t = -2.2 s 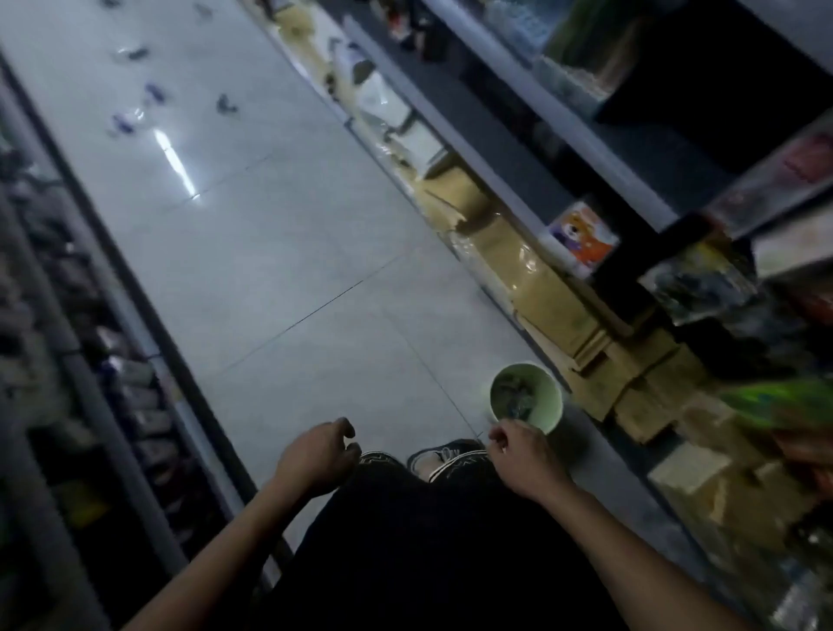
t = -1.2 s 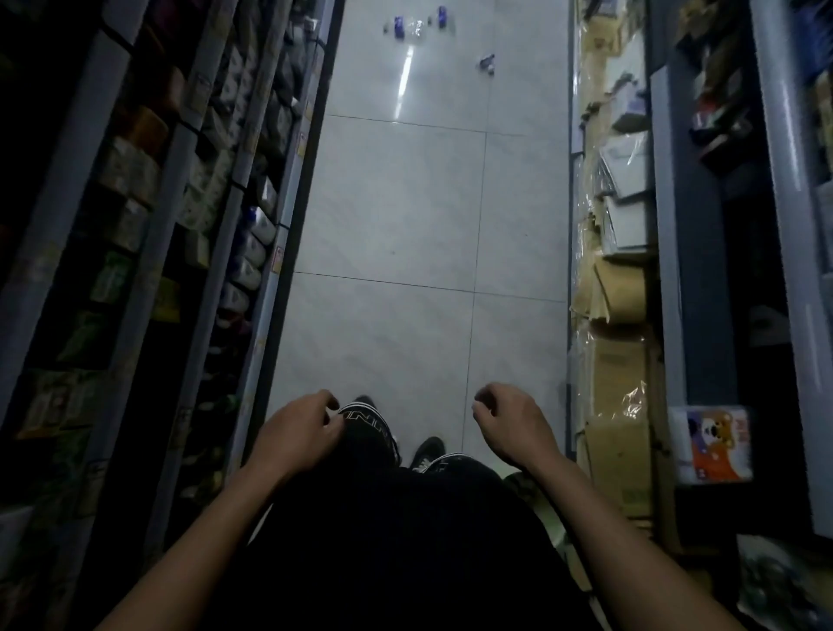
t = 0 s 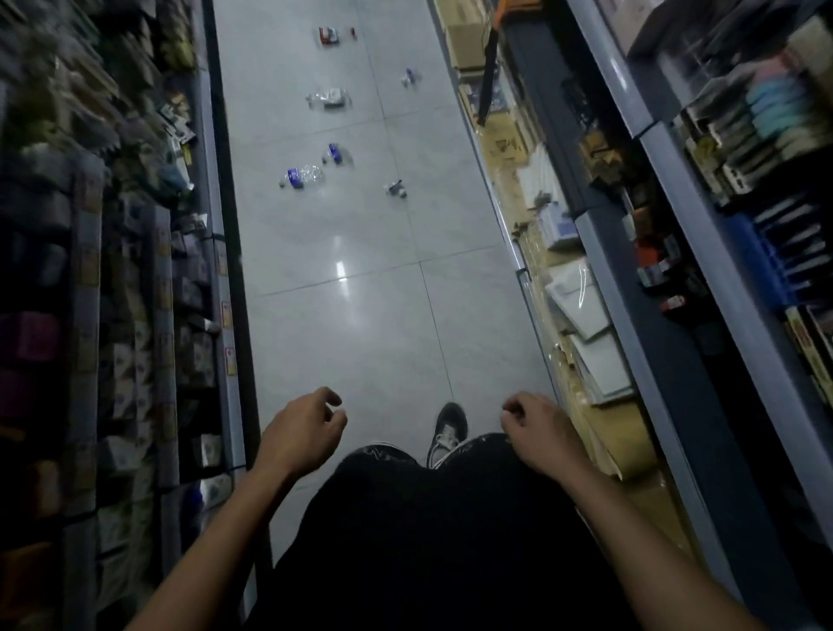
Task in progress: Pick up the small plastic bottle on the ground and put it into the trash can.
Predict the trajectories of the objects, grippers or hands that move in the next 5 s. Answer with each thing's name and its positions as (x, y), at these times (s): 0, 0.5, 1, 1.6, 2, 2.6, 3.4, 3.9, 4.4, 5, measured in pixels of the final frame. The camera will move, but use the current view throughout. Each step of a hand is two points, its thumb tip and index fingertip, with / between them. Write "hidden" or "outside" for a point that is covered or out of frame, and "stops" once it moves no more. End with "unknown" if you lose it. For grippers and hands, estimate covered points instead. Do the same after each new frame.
large blue-label plastic bottle: (302, 177) (302, 177) (302, 177) (302, 177) (302, 177) (302, 177) (295, 183) (304, 126) outside outside
crumpled clear plastic bottle: (396, 190) (396, 190) (396, 190) (396, 190) (396, 190) (396, 190) (389, 191) (370, 138) (348, 13) outside
left hand: (342, 400)/(340, 394) (318, 286)/(317, 288) (301, 90)/(302, 99) outside/(314, 7) outside (294, 41)/(296, 46) (312, 168)/(304, 192) (320, 123)/(314, 133) (300, 1)/outside outside
right hand: (503, 404)/(504, 405) (460, 211)/(461, 217) (446, 98)/(447, 103) outside outside (362, 42)/(364, 44) (394, 188)/(391, 185) (369, 134)/(374, 132) (346, 1)/(350, 5) outside

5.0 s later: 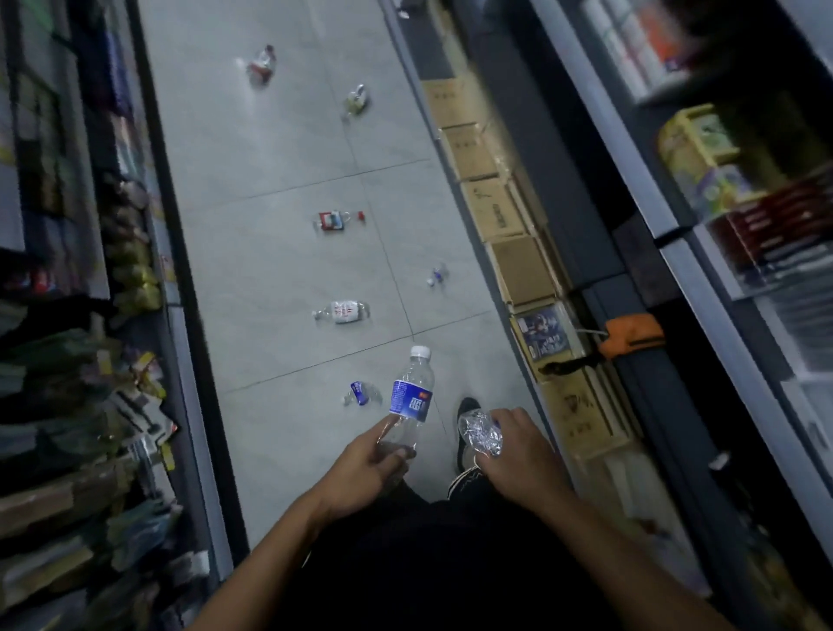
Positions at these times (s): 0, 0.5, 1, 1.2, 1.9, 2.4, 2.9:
large blue-label plastic bottle: (409, 403) (477, 524) outside outside outside outside outside
crumpled clear plastic bottle: (480, 433) outside outside outside outside outside outside
left hand: (402, 454)/(411, 424) (450, 601)/(482, 539) outside outside outside outside outside
right hand: (478, 459)/(485, 427) outside outside outside outside outside outside

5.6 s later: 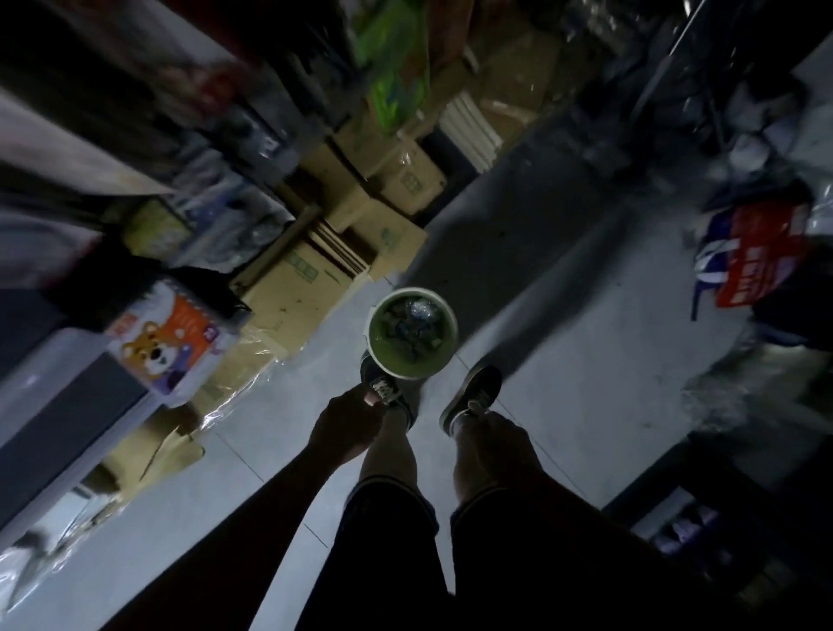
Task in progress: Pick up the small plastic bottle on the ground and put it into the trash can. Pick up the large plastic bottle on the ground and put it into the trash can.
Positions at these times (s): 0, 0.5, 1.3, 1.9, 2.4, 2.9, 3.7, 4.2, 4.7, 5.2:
left hand: (379, 406)/(378, 406) (294, 520)/(298, 497) outside outside outside outside outside outside outside outside
right hand: (465, 449)/(469, 434) (428, 439)/(444, 431) (445, 597)/(441, 571) outside outside outside outside outside outside outside

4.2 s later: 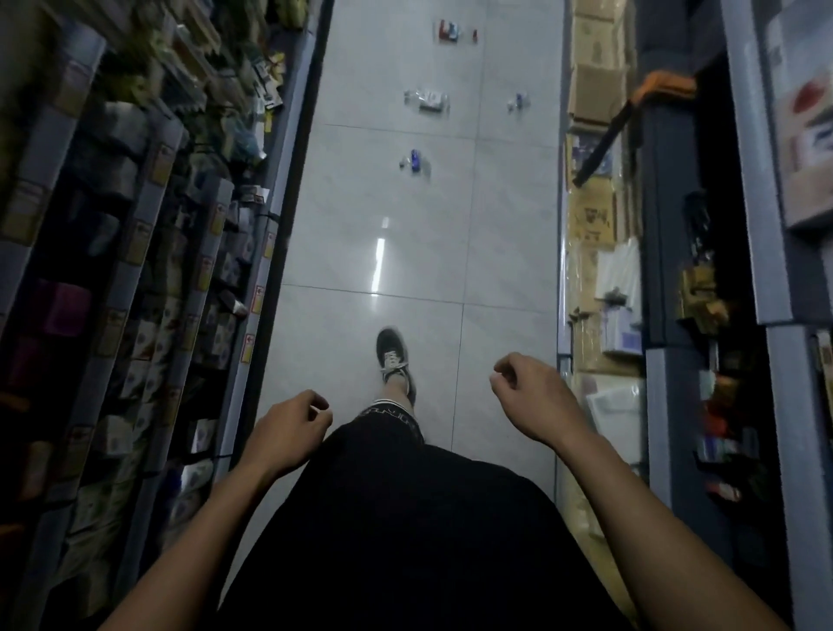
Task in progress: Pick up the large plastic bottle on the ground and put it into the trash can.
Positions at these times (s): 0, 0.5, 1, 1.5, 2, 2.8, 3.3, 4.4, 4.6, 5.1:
bent blue-label plastic bottle: (415, 161) (415, 161) (415, 161) (415, 161) (415, 161) (413, 159) (433, 159) (475, 96) (466, 53) outside
small crushed white-capped bottle: (518, 103) (518, 103) (518, 103) (518, 103) (518, 103) (518, 103) (518, 103) (511, 76) (509, 40) outside
left hand: (328, 400)/(328, 398) (365, 170)/(364, 177) (441, 23)/(436, 38) outside outside (440, 140)/(426, 136) (452, 144)/(446, 137) (484, 73)/(472, 66) (473, 21)/(459, 19) outside
right hand: (495, 363)/(496, 363) (507, 199)/(508, 206) (569, 52)/(567, 65) outside outside (482, 104)/(484, 110) (494, 118)/(498, 122) (507, 76)/(512, 72) (506, 38)/(507, 38) outside

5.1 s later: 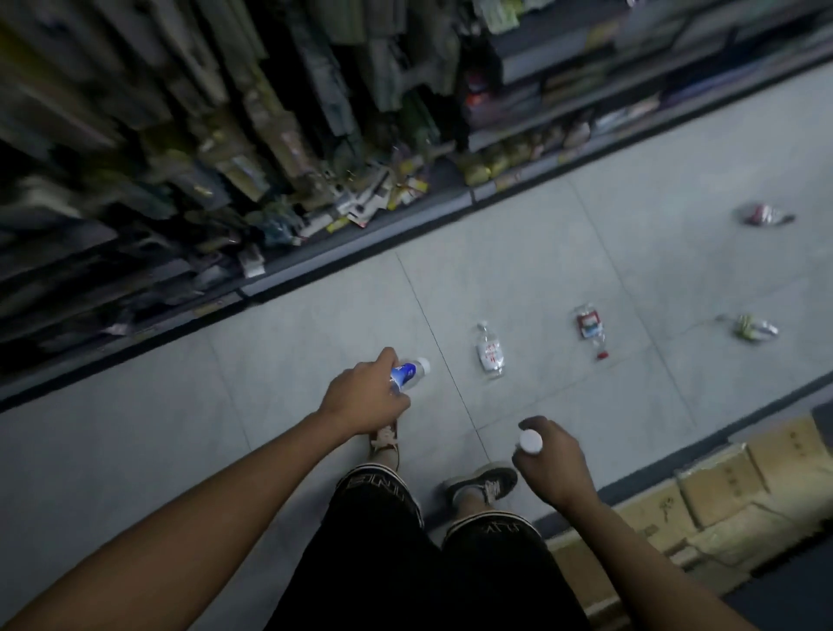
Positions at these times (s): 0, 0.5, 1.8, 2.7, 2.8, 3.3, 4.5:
bent blue-label plastic bottle: (406, 375) (212, 434) (70, 608) outside outside outside outside
small crushed white-capped bottle: (530, 442) (378, 388) outside outside outside outside outside
left hand: (402, 397)/(392, 374) (216, 456)/(190, 445) (89, 584)/(78, 621) outside outside outside outside
right hand: (519, 458)/(521, 431) (369, 404)/(360, 381) (29, 418)/outside outside outside outside outside

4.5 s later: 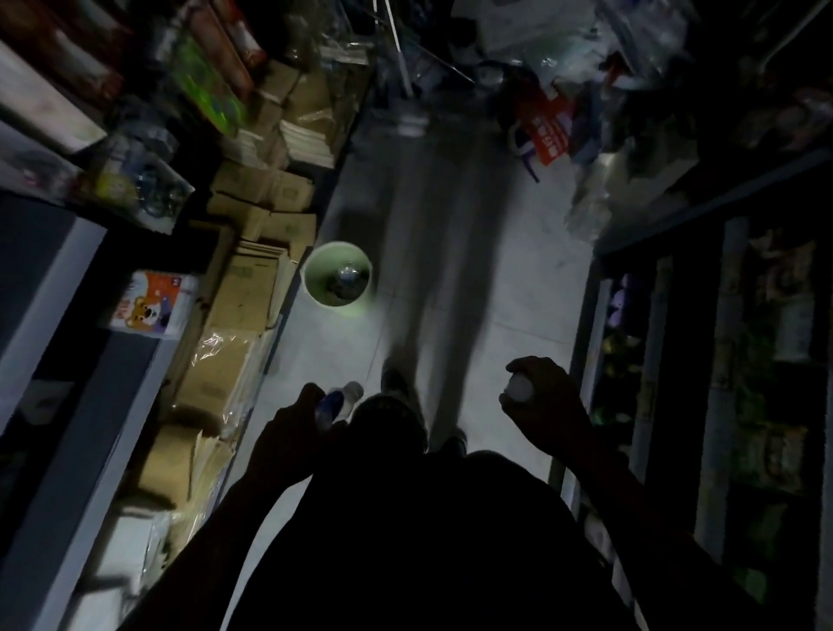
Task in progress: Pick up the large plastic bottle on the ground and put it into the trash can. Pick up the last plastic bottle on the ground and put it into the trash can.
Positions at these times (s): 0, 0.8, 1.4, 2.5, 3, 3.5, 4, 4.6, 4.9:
bent blue-label plastic bottle: (335, 405) (292, 183) (276, 191) hidden hidden hidden hidden hidden hidden
small crushed white-capped bottle: (519, 389) (406, 139) (331, 149) hidden hidden hidden hidden hidden hidden
left hand: (347, 412)/(322, 403) (307, 206)/(276, 186) (291, 185)/(268, 200) (308, 248)/(304, 253) (274, 245)/(273, 254) (371, 257)/(372, 261) (456, 241)/(458, 249) (484, 240)/(485, 249) (458, 260)/(461, 267)
right hand: (500, 393)/(506, 362) (390, 160)/(389, 134) (328, 157)/(333, 144) (348, 225)/(354, 227) (304, 181)/(307, 180) (304, 164)/(304, 167) (350, 190)/(348, 198) (379, 198)/(375, 206) (354, 224)/(351, 231)

